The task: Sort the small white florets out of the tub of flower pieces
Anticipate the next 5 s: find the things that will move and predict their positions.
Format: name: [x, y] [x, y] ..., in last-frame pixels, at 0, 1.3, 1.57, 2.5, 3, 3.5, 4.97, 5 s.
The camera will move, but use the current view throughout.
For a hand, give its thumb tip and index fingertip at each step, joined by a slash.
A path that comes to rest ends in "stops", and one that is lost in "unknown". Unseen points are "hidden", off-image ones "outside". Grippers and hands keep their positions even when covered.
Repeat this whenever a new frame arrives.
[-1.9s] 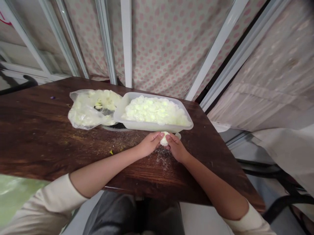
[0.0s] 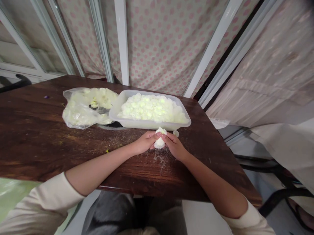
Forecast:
left hand: [163, 133]/[158, 145] [165, 142]/[162, 137] [166, 138]/[163, 142] [165, 137]/[163, 144] [164, 137]/[157, 140] [164, 135]/[157, 139] [160, 128]/[163, 132] [159, 128]/[162, 131]
right hand: [162, 135]/[161, 143] [187, 119]/[185, 115] [176, 128]/[174, 125] [165, 134]/[164, 140] [166, 134]/[168, 140] [164, 135]/[166, 140] [176, 128]/[173, 126] [180, 126]/[176, 123]

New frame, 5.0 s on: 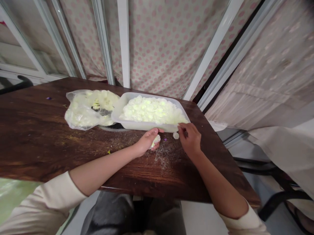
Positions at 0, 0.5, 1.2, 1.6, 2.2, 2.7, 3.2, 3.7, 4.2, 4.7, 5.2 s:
clump of white flower petals: [156, 140] [154, 137] [152, 136] [128, 109] [123, 108] [155, 139] [156, 144] [159, 139] [158, 142] [156, 144] [155, 143]
left hand: [160, 130]/[163, 133] [163, 133]/[160, 131] [162, 143]/[159, 130] [137, 110]/[130, 98] [130, 105]/[127, 101] [159, 140]/[160, 134] [165, 141]/[164, 135] [165, 138]/[164, 140] [163, 133]/[160, 138] [162, 139]/[165, 136] [165, 139]/[167, 136]
right hand: [180, 128]/[176, 125] [193, 125]/[191, 127] [188, 128]/[187, 128] [192, 122]/[188, 119] [192, 122]/[189, 120] [185, 124]/[184, 118] [165, 142]/[161, 141] [168, 138]/[169, 143] [171, 135]/[174, 141] [183, 122]/[188, 116] [156, 146]/[157, 137]

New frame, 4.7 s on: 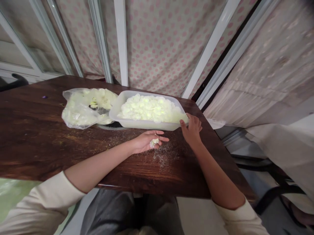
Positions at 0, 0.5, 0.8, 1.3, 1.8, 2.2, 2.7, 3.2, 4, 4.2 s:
clump of white flower petals: [155, 142] [153, 141] [155, 143] [157, 142] [156, 143] [158, 140] [153, 138] [155, 141] [164, 134] [165, 136]
left hand: [161, 137]/[163, 134] [163, 137]/[166, 134] [163, 136]/[166, 135] [164, 136]/[161, 144] [162, 144]/[163, 143] [165, 140]/[166, 143] [156, 136]/[159, 137] [161, 142]/[164, 144] [168, 133]/[168, 135] [168, 135]/[167, 138]
right hand: [181, 121]/[186, 114] [155, 144]/[155, 136] [161, 138]/[160, 137] [190, 119]/[187, 113] [180, 123]/[184, 112] [180, 123]/[189, 110] [178, 132]/[176, 125] [162, 138]/[163, 140] [171, 130]/[168, 136] [169, 131]/[171, 138]

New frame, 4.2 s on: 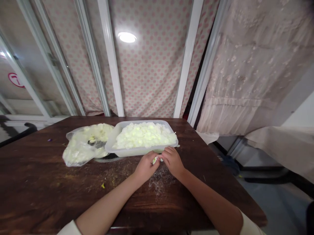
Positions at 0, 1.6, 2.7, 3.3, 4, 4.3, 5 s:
clump of white flower petals: [156, 160] [157, 159] [163, 151] [161, 153] [160, 154] [161, 154] [159, 158]
right hand: [159, 155]/[163, 161] [160, 158]/[156, 151] [162, 153]/[163, 154] [160, 155]/[161, 156] [159, 156]/[160, 158] [160, 156]/[160, 156] [159, 157]/[162, 164]

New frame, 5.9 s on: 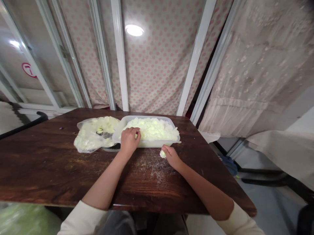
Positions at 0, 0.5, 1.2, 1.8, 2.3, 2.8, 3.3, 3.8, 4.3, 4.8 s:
clump of white flower petals: [163, 154] [164, 155] [163, 151] [164, 123] [166, 113] [162, 114] [158, 112] [163, 115] [157, 113] [160, 116]
left hand: [140, 132]/[140, 130] [165, 154]/[161, 157] [160, 145]/[160, 146] [163, 117]/[163, 122] [134, 109]/[132, 113] [163, 109]/[161, 116] [153, 105]/[153, 112] [148, 105]/[151, 114] [153, 105]/[151, 109] [160, 108]/[158, 114]
right hand: [162, 147]/[164, 154] [162, 148]/[164, 155] [163, 147]/[164, 153] [163, 118]/[165, 126] [167, 107]/[167, 115] [164, 107]/[163, 116] [161, 108]/[160, 116] [164, 107]/[163, 115] [160, 109]/[159, 115] [162, 108]/[159, 114]

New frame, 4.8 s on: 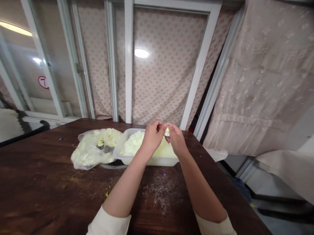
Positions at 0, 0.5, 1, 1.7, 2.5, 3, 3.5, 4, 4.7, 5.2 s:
clump of white flower petals: [167, 132] [164, 130] [163, 129] [164, 129] [165, 129] [161, 128] [164, 131] [163, 128] [164, 128] [165, 132]
left hand: [167, 124]/[165, 130] [160, 123]/[160, 123] [162, 121]/[160, 129] [164, 122]/[161, 129] [167, 125]/[164, 129] [160, 123]/[157, 128] [146, 124]/[144, 127] [159, 121]/[157, 129] [162, 122]/[161, 130] [162, 121]/[162, 130]
right hand: [169, 124]/[166, 130] [166, 125]/[163, 131] [164, 126]/[164, 131] [165, 125]/[161, 128] [168, 123]/[165, 129] [162, 127]/[158, 131] [166, 125]/[164, 131] [162, 127]/[161, 131] [164, 126]/[163, 131] [167, 124]/[164, 132]

